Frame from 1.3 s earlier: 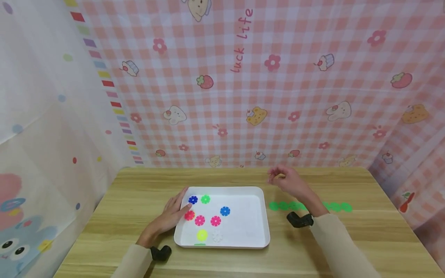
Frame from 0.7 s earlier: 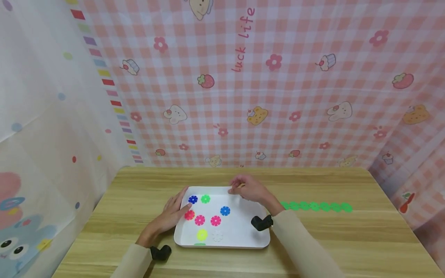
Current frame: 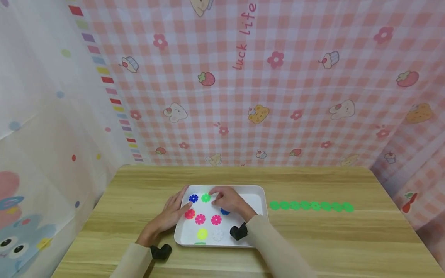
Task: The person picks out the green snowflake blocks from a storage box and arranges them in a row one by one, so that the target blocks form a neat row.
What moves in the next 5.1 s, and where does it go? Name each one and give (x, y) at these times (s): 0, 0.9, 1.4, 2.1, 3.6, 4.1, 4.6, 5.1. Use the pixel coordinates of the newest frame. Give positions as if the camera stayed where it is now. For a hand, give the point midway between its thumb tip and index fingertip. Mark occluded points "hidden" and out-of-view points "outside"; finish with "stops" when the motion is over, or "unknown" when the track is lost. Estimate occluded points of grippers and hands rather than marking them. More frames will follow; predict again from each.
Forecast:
green snowflake block: (206, 198) (205, 201) (207, 206) (208, 206) (275, 189) (323, 193) (356, 199) hidden
right hand: (210, 196) (205, 199) (208, 203) (210, 201) (274, 186) (320, 188) (349, 195) unknown

